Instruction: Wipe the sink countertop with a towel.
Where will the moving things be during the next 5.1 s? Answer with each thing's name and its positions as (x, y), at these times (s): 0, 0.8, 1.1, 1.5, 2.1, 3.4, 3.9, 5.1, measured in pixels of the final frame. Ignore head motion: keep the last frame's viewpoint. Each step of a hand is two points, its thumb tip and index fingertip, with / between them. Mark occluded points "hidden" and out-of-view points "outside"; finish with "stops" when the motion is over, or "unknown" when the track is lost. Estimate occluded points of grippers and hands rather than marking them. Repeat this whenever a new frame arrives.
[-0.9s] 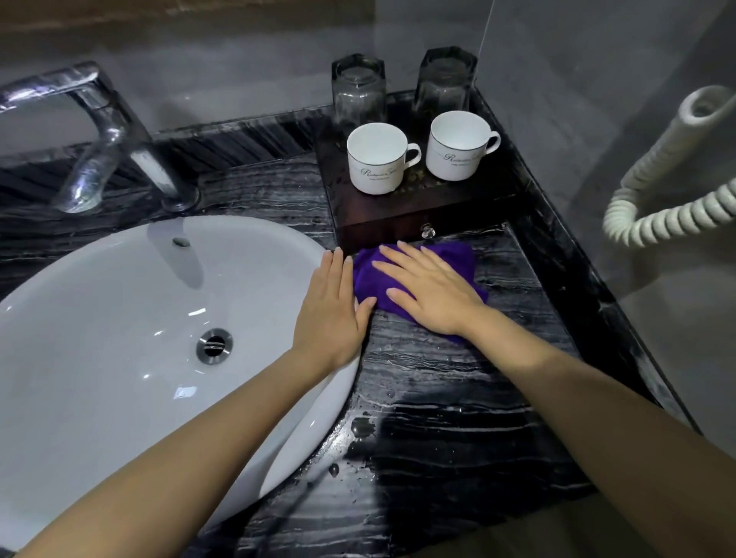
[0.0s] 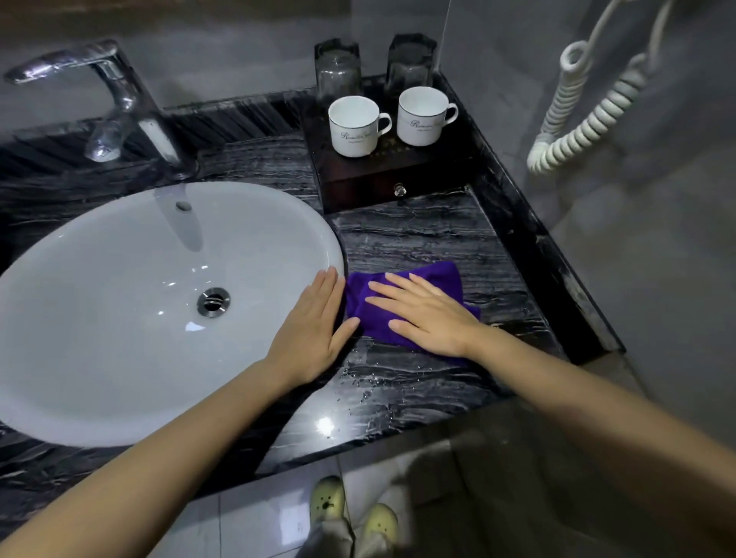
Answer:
purple towel: (412, 304) (415, 350) (405, 358) (413, 348) (479, 322) (399, 347) (367, 390) (255, 453)
left hand: (356, 320)/(339, 274) (345, 354)/(327, 301) (345, 354)/(325, 301) (345, 356)/(325, 300) (346, 355)/(327, 300) (317, 364)/(304, 315) (239, 414)/(234, 348) (134, 468)/(156, 381)
right hand: (388, 319)/(368, 294) (386, 353)/(374, 317) (369, 348)/(380, 311) (406, 318)/(403, 304) (483, 295)/(479, 275) (368, 339)/(352, 310) (335, 375)/(330, 338) (219, 493)/(264, 392)

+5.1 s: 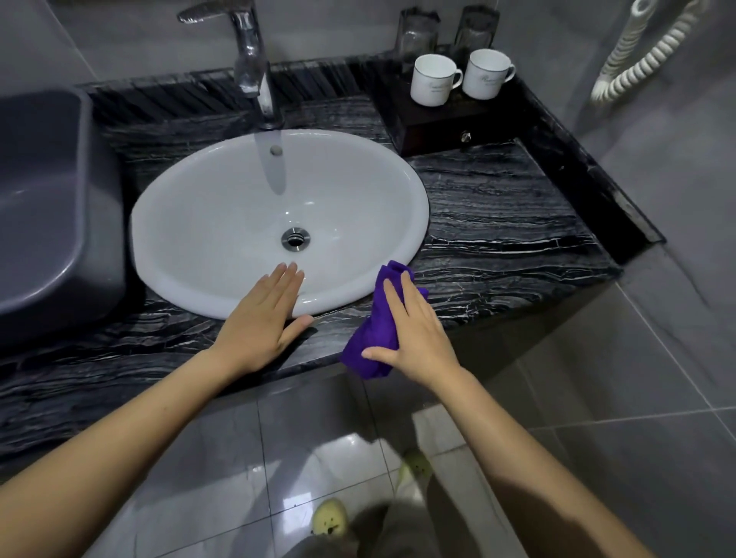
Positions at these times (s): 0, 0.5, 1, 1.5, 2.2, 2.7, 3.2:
purple towel: (385, 322) (354, 337) (291, 349) (213, 370) (179, 338) (62, 389) (68, 391)
left hand: (312, 316)/(297, 271) (312, 317)/(298, 271) (270, 329)/(272, 290) (184, 391)/(182, 354) (56, 404)/(20, 381) (53, 414)/(40, 385) (71, 406)/(42, 395)
right hand: (360, 351)/(388, 277) (336, 346)/(350, 300) (288, 371)/(275, 327) (235, 365)/(201, 346) (138, 373)/(131, 337) (94, 412)/(66, 372) (122, 366)/(77, 367)

